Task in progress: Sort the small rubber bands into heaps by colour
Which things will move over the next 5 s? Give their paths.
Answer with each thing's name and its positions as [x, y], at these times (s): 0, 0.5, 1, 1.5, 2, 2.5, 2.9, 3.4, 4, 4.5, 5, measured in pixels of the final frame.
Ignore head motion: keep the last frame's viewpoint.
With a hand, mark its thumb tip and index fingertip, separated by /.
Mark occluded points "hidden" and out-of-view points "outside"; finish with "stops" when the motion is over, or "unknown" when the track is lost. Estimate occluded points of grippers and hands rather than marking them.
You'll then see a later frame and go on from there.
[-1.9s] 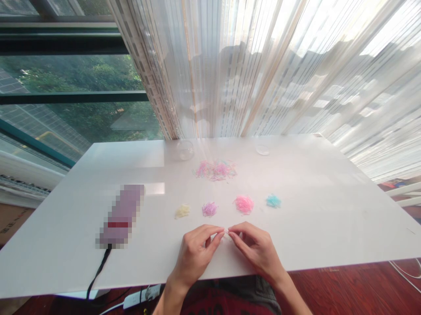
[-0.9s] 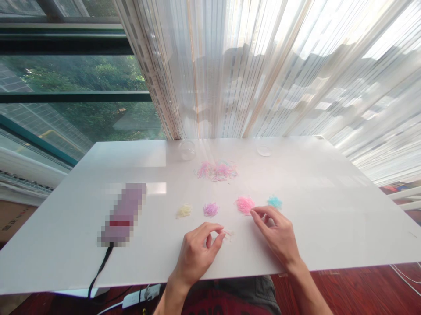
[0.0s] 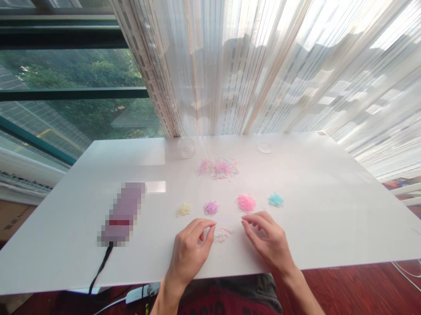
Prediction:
pink rubber band: hidden [228, 229] [228, 229] [229, 228] [228, 229] [228, 233] [227, 233] [230, 230] [253, 205] [253, 204] hidden
left hand: [212, 228]/[216, 226] [222, 233]/[224, 225] [219, 230]/[221, 232] [216, 231]/[220, 233] [215, 230]/[219, 227] [218, 232]/[222, 233] [218, 233]/[222, 236] [216, 232]/[220, 233] [216, 232]/[219, 233] [213, 230]/[218, 230] [216, 233]/[220, 233]
right hand: [246, 221]/[242, 221] [235, 229]/[232, 232] [237, 228]/[235, 233] [238, 228]/[234, 230] [233, 227]/[231, 232] [234, 232]/[232, 236] [232, 234]/[231, 235] [236, 229]/[232, 231] [256, 205]/[254, 209] [256, 206]/[253, 207] [228, 236]/[225, 232]

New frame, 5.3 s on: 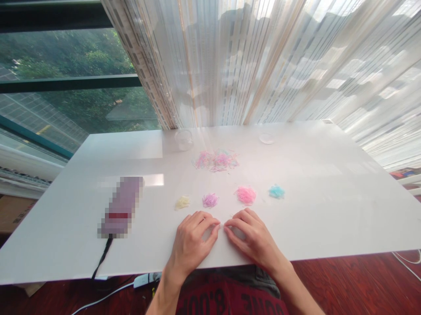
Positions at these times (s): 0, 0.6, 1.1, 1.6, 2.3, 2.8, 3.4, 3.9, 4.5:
pink rubber band: hidden hidden hidden [225, 227] [230, 224] [250, 195] hidden hidden hidden
right hand: [228, 227]/[225, 229] [232, 225]/[228, 228] [229, 229]/[224, 225] [230, 227]/[227, 231] [236, 223]/[233, 227] [254, 198]/[249, 196] [233, 222]/[227, 222] [225, 231]/[222, 230] [226, 233]/[225, 231]

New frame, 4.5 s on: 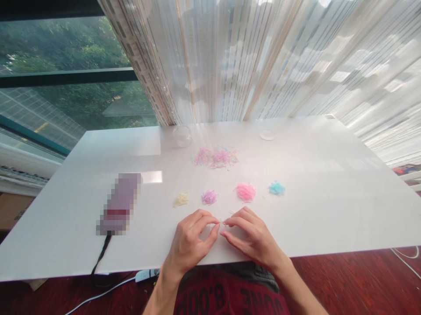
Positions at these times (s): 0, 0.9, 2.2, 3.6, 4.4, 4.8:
left hand: [216, 224]/[220, 225] [217, 226]/[221, 227] [215, 228]/[219, 230] [216, 230]/[223, 233] [216, 228]/[221, 231] [216, 229]/[225, 226]

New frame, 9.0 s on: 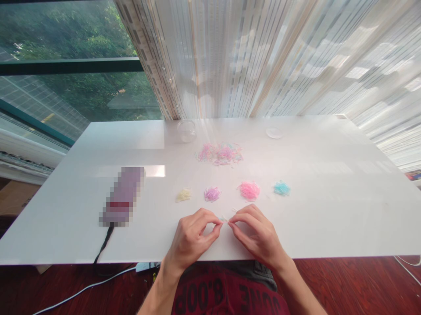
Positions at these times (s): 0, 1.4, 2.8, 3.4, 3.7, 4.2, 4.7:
pink rubber band: hidden hidden [229, 222] [231, 221] [256, 192] hidden hidden
left hand: [218, 223]/[221, 225] [219, 224]/[224, 226] [219, 223]/[222, 225] [219, 224]/[221, 224] [218, 223]/[220, 220] [211, 214]/[215, 215] [208, 212]/[214, 210]
right hand: [233, 222]/[230, 224] [232, 224]/[227, 225] [233, 223]/[230, 227] [236, 221]/[233, 224] [258, 195]/[256, 198] [261, 195]/[258, 195] [242, 194]/[239, 178]

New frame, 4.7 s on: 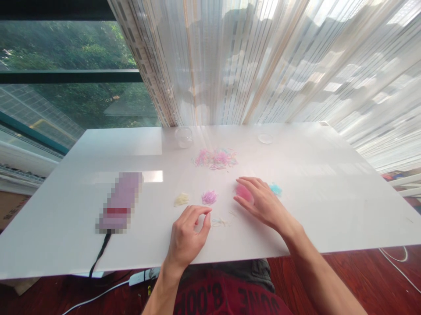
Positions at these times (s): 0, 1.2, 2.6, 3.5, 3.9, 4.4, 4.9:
left hand: [206, 214]/[212, 212] [212, 220]/[218, 215] [217, 222]/[220, 222] [219, 224]/[221, 224] [219, 224]/[221, 224] [219, 224]/[220, 226] [211, 221]/[213, 225]
right hand: [238, 196]/[235, 182] [233, 221]/[229, 215] [230, 225]/[226, 220] stops

